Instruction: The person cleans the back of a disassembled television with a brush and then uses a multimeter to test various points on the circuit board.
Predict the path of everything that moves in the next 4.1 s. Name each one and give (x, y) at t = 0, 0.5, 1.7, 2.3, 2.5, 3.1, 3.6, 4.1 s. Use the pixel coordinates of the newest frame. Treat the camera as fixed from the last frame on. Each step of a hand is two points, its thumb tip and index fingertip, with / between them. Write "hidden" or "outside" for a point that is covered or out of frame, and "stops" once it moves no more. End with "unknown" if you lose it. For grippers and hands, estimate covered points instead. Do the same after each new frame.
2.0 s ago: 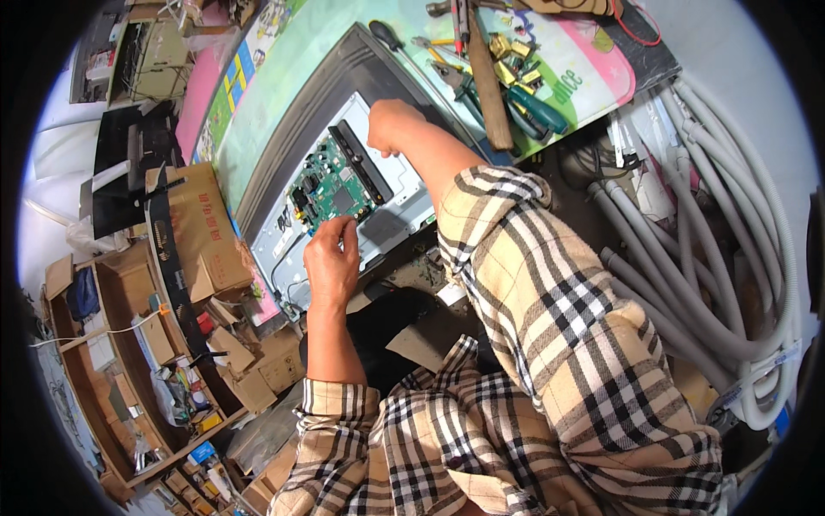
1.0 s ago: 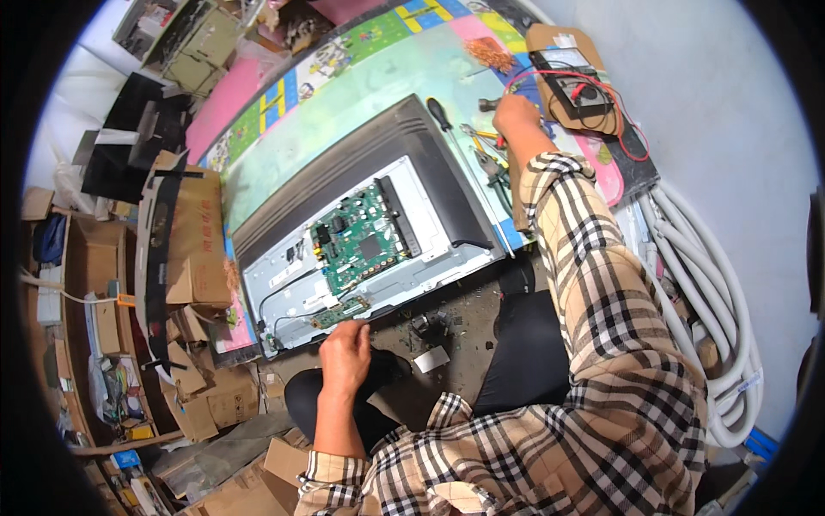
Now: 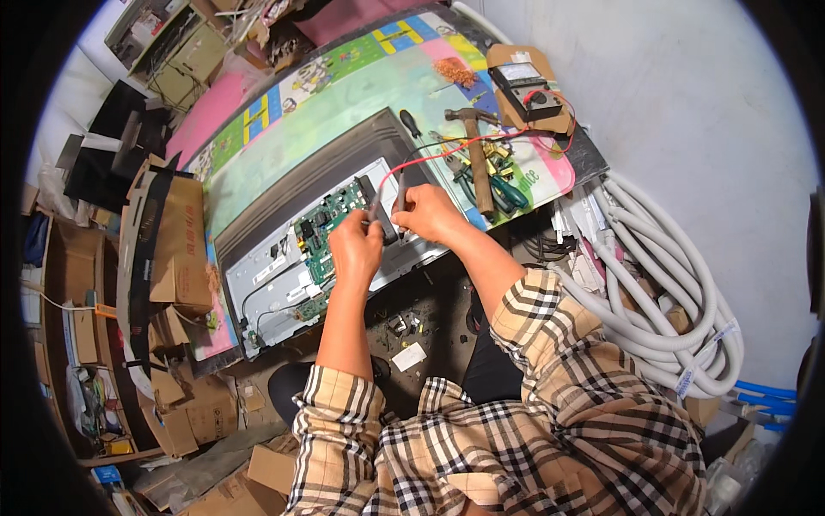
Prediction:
gray multimeter probe with red tip and lead: (375, 209) (365, 222) (365, 264) (361, 262) (361, 263) (367, 257) (366, 251) (375, 248)
gray multimeter probe with black tip and lead: (401, 203) (388, 181) (414, 210) (407, 215) (405, 216) (409, 219) (415, 215) (412, 213)
left hand: (375, 222)/(370, 222) (363, 204)/(357, 198) (374, 242)/(366, 236) (375, 238)/(364, 233) (373, 240)/(364, 234) (373, 237)/(365, 228) (371, 235)/(364, 226) (377, 237)/(371, 227)
right hand: (394, 220)/(397, 217) (398, 169)/(389, 172) (419, 184)/(402, 200) (410, 189)/(396, 205) (409, 187)/(394, 206) (406, 191)/(393, 211) (412, 188)/(397, 206) (412, 187)/(398, 207)

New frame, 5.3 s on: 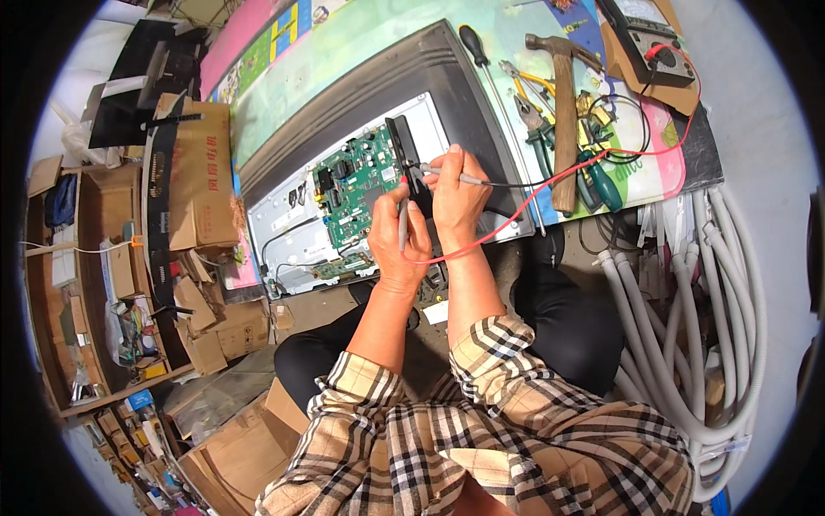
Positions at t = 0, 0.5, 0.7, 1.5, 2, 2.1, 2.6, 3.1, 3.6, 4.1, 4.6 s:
gray multimeter probe with red tip and lead: (404, 217) (412, 205) (412, 204) (411, 204) (408, 202) (409, 201) (410, 203) (413, 208) (411, 205) stops

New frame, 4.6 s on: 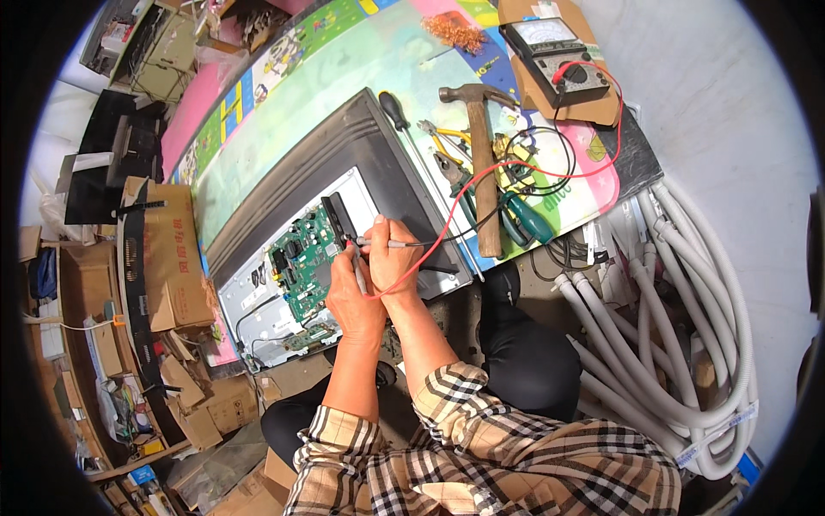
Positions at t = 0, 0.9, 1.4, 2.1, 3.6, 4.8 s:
gray multimeter probe with red tip and lead: (357, 270) (370, 258) (376, 258) (376, 257) (365, 263) (369, 263)
left hand: (364, 262)/(353, 250) (373, 258)/(368, 250) (377, 261)/(371, 252) (377, 262)/(369, 256) (374, 261)/(367, 250) (373, 267)/(363, 250)

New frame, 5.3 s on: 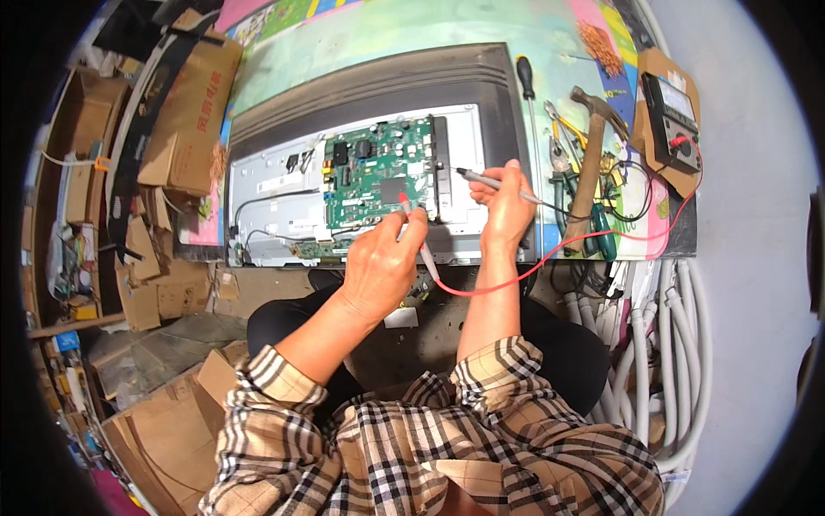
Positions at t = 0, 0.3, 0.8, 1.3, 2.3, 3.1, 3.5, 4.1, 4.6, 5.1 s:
gray multimeter probe with red tip and lead: (419, 237) (420, 232) (444, 242) (442, 243) (433, 229) (417, 204) (420, 191) stops
gray multimeter probe with black tip and lead: (499, 186) (492, 177) (487, 157) (483, 153) (456, 162) (448, 164) (453, 164) (453, 167) (449, 167) (443, 170)
left hand: (406, 239)/(420, 212) (410, 236)/(413, 224) (431, 249)/(428, 238) (443, 250)/(431, 242) (436, 234)/(424, 228) (418, 223)/(414, 208) (425, 212)/(421, 199) (427, 204)/(424, 194) stops
right hand: (516, 160)/(488, 171) (492, 146)/(475, 163) (463, 158)/(467, 149) (460, 149)/(466, 141) (446, 158)/(449, 151) (435, 164)/(439, 155) (437, 158)/(442, 156) (439, 159)/(443, 157) (434, 160)/(441, 159) (432, 163)/(436, 161)

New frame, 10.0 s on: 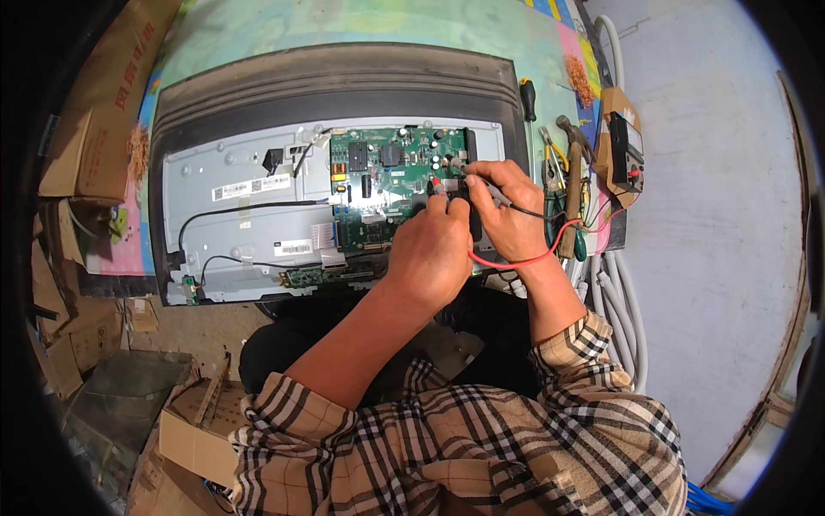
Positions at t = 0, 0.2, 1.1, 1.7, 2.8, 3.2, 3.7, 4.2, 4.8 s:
gray multimeter probe with black tip and lead: (486, 186) (483, 186) (475, 187) (482, 182) (479, 165) (476, 166) (477, 164) (492, 165) (489, 166)
left hand: (459, 237)/(454, 226) (456, 238)/(453, 226) (448, 228)/(444, 218) (450, 218)/(445, 206) (449, 223)/(446, 210) (447, 224)/(443, 215) (447, 224)/(444, 213) (461, 233)/(457, 222) (456, 218)/(454, 205)
right hand: (474, 178)/(474, 168) (471, 180)/(472, 170) (462, 180)/(462, 172) (465, 171)/(467, 164) (467, 152)/(465, 153) (464, 154)/(464, 156) (463, 153)/(462, 153) (476, 153)/(474, 155) (475, 155)/(475, 159)

